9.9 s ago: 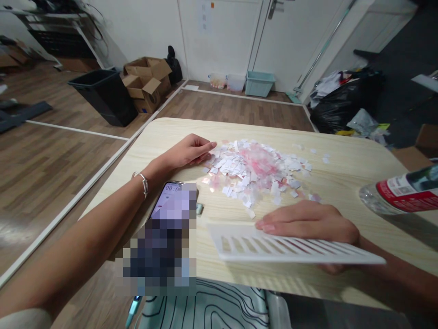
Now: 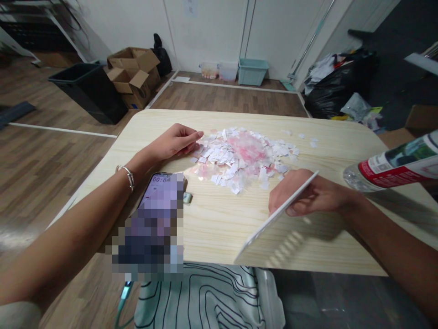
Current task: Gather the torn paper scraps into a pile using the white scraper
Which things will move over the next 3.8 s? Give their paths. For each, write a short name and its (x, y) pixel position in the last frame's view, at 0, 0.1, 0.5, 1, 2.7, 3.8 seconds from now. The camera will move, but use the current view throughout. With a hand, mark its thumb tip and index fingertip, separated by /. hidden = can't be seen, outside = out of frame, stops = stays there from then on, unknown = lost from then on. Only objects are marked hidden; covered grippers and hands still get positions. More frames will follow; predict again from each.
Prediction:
white slotted plastic scraper: (276, 217) (272, 209) (270, 208) (270, 207) hidden (290, 169)
left hand: (210, 133)/(185, 151) (209, 133)/(185, 151) (209, 134)/(186, 151) (210, 133)/(186, 150) (210, 134)/(186, 151) (165, 231)/(203, 183)
right hand: (287, 216)/(285, 218) (280, 212)/(278, 212) (276, 211)/(270, 208) (276, 210)/(277, 211) unknown

